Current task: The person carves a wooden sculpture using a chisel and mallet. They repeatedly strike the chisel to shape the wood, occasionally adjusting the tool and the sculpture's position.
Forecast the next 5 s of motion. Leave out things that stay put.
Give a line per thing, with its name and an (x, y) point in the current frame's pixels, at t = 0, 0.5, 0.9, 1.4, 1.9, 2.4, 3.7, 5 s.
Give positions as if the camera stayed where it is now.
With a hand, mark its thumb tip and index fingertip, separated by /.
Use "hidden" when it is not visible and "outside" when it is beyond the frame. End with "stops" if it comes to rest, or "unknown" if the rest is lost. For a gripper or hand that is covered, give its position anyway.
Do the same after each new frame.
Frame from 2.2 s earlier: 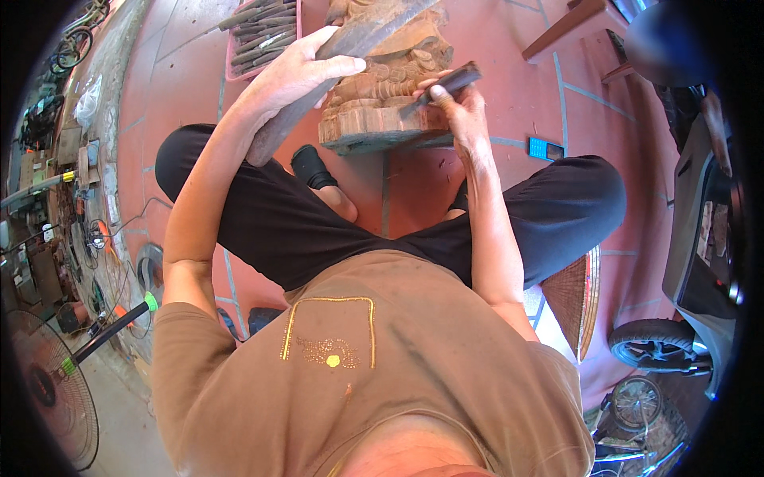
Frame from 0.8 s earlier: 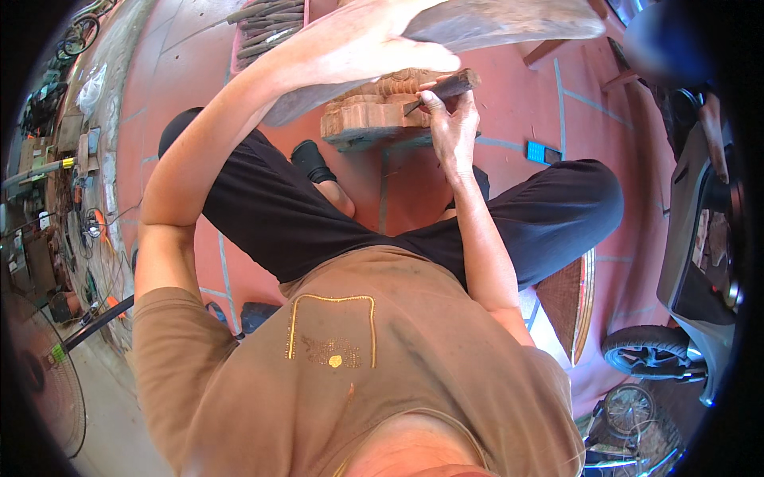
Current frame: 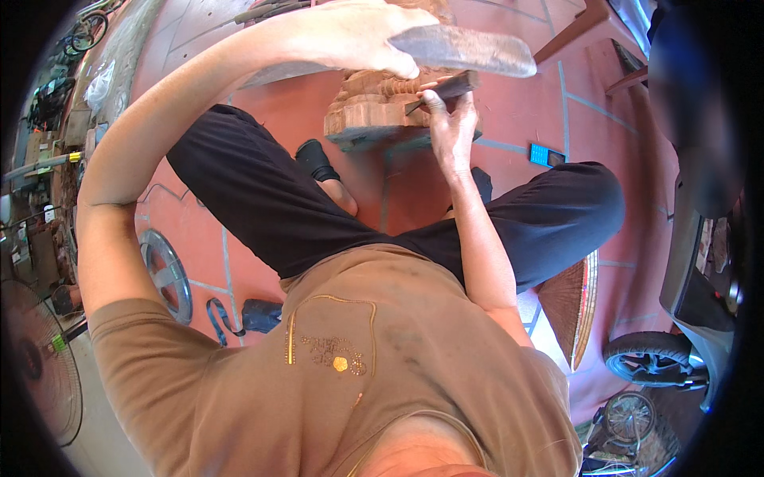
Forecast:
long flat wooden mallet: (388, 45) (358, 50) (314, 61) (294, 66) (284, 75) (285, 73) (279, 50) (328, 130)
dark-handled chisel: (443, 91) (439, 103) (448, 96) (456, 91) (481, 84) (463, 105) (499, 74) (544, 91)
left hand: (411, 74)/(424, 27) (378, 63)/(376, 27) (354, 39)/(359, 21) (333, 26)/(338, 13) (322, 22)/(327, 10) (320, 22)/(326, 5) (298, 15)/(303, 20) (342, 121)/(336, 120)
right hand: (427, 91)/(437, 82) (435, 99)/(441, 89) (440, 92)/(449, 84) (441, 88)/(453, 78) (473, 75)/(485, 72) (442, 112)/(463, 109) (484, 62)/(485, 71) (553, 77)/(551, 75)

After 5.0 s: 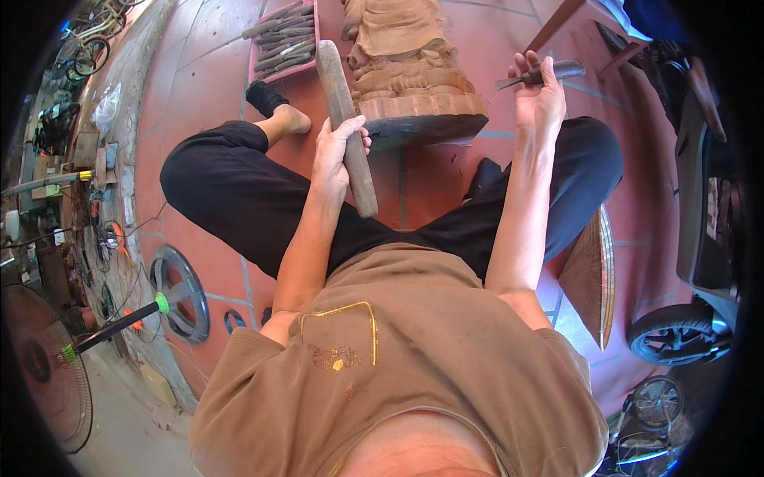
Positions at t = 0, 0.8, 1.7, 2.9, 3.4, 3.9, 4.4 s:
long flat wooden mallet: (346, 125) (343, 115) (348, 109) (338, 121) (334, 116) stops
dark-handled chisel: (541, 75) (480, 63) (435, 74) (388, 48) (380, 56) (391, 62) (394, 67)
left hand: (360, 116)/(353, 117) (371, 121)/(347, 110) (373, 124)/(348, 110) (359, 119)/(346, 115) stops
right hand: (546, 60)/(545, 60) (473, 50)/(474, 50) (430, 64)/(434, 61) (381, 59)/(375, 47) (372, 63)/(365, 52) (380, 73)/(381, 61) (382, 79)/(380, 61)

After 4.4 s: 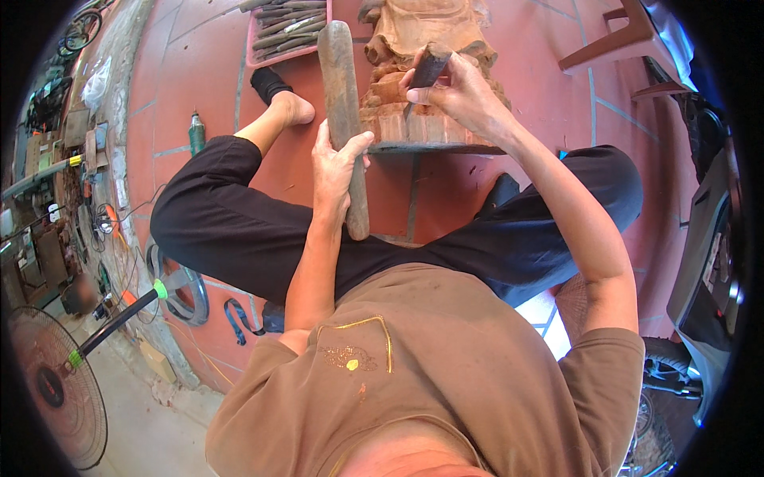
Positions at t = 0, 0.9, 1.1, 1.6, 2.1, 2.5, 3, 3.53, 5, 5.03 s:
long flat wooden mallet: (344, 126) (346, 129) (346, 129) (331, 104) (330, 41) (404, 41) (406, 44) (402, 47) (397, 81) (398, 75)
dark-handled chisel: (424, 78) (441, 85) (441, 86) (447, 96) (444, 99) (446, 97) (449, 101) (447, 99) (430, 111) (434, 108)
left hand: (372, 132)/(355, 120) (371, 136)/(356, 120) (371, 136)/(356, 120) (364, 128)/(340, 98) (391, 66)/(381, 16) (430, 80)/(456, 3) (430, 73)/(465, 8) (435, 76)/(474, 7) (403, 110)/(446, 56) (402, 109)/(444, 54)
right hand: (408, 91)/(408, 67) (430, 95)/(429, 78) (429, 98)/(428, 80) (432, 106)/(434, 88) (426, 110)/(430, 93) (431, 106)/(432, 90) (435, 109)/(438, 89) (432, 109)/(436, 87) (422, 117)/(423, 103) (419, 116)/(421, 102)

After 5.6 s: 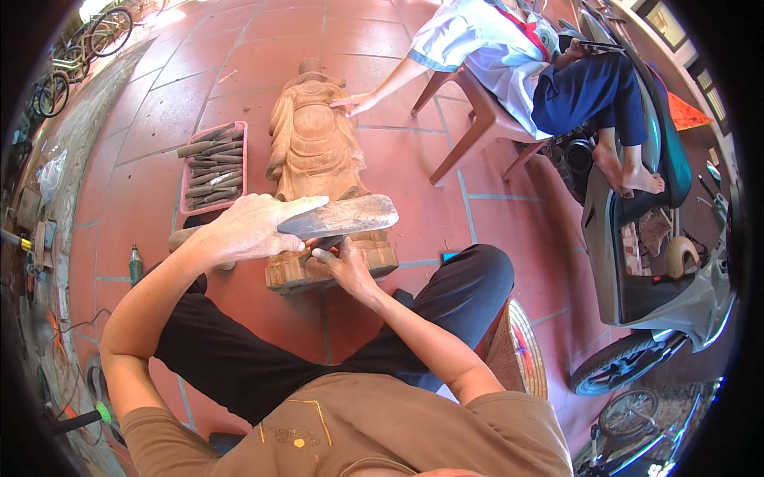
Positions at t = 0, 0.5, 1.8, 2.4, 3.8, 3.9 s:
long flat wooden mallet: (292, 223) (292, 222) (296, 217) (302, 208) (278, 200) (275, 206)
dark-handled chisel: (325, 243) (323, 243) (322, 243) (322, 243) (336, 236) (340, 236)
left hand: (298, 250)/(320, 201) (297, 248)/(320, 201) (306, 244)/(328, 188) (308, 242)/(332, 180) (291, 226)/(308, 175) (291, 229)/(308, 175)
right hand: (314, 252)/(315, 241) (311, 249)/(317, 239) (310, 246)/(316, 240) (309, 247)/(317, 238) (325, 234)/(327, 231) (329, 235)/(331, 230)

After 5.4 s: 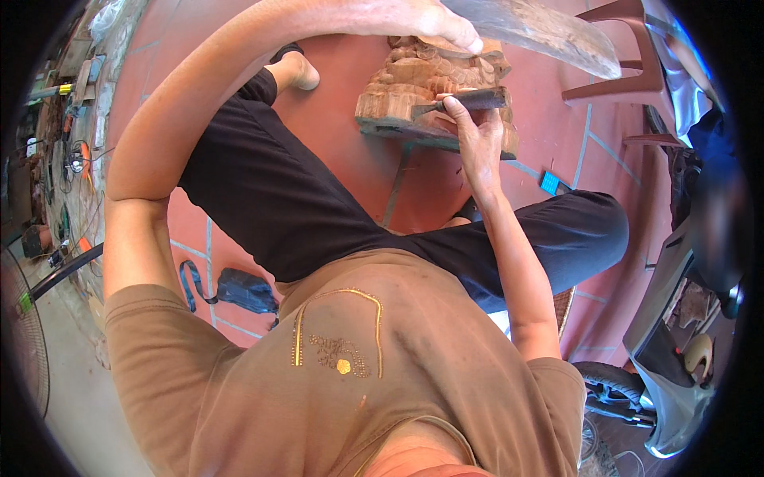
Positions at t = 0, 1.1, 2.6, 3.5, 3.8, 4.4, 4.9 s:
long flat wooden mallet: (460, 12) (486, 41) (454, 56) (448, 55) (430, 68) (446, 26) (426, 90)
dark-handled chisel: (463, 101) (455, 104) (457, 105) (455, 104) (448, 108) (459, 113) (446, 117)
left hand: (465, 41)/outside (493, 82)/(544, 33) (464, 84)/(518, 40) (460, 87)/(510, 43) (455, 89)/(504, 45) (457, 65)/(496, 14) (456, 115)/(511, 72)
right hand: (449, 97)/(456, 91) (439, 101)/(448, 95) (442, 102)/(451, 95) (443, 100)/(452, 94) (441, 100)/(451, 93) (443, 111)/(452, 104) (441, 111)/(458, 99)

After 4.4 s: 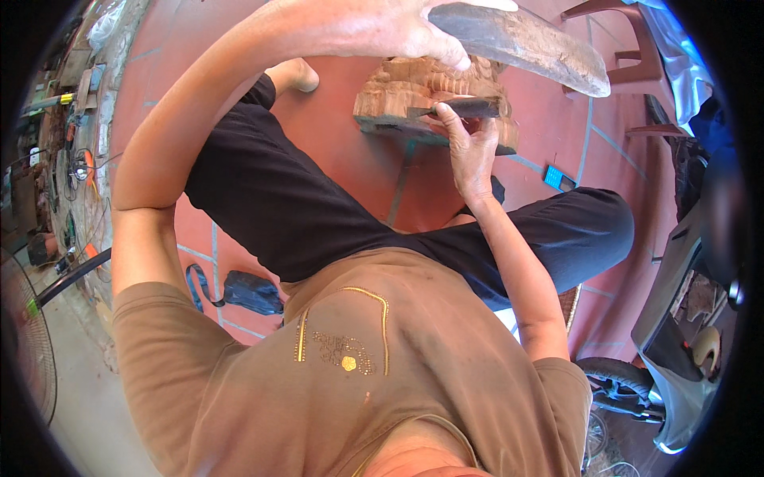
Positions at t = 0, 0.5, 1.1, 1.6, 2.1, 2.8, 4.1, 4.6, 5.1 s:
long flat wooden mallet: (436, 21) (419, 86) (429, 66) (471, 58) (471, 46) (415, 0) (466, 33) (417, 54) (422, 48)
dark-handled chisel: (457, 109) (444, 113) (448, 107) (449, 104) (451, 103) (450, 102) (443, 92) (436, 93) (442, 92)
left hand: (448, 59)/(485, 6) (450, 109)/(505, 63) (448, 89)/(504, 51) (478, 91)/(539, 60) (486, 88)/(523, 42) (421, 33)/outside (481, 79)/(507, 8) (421, 78)/(474, 37) (425, 77)/(472, 29)
right hand: (440, 107)/(450, 100) (439, 108)/(456, 95) (429, 107)/(444, 98) (430, 103)/(438, 101) (429, 101)/(439, 101) (438, 100)/(439, 98) (425, 94)/(435, 91) (421, 93)/(433, 89) (428, 90)/(435, 88)

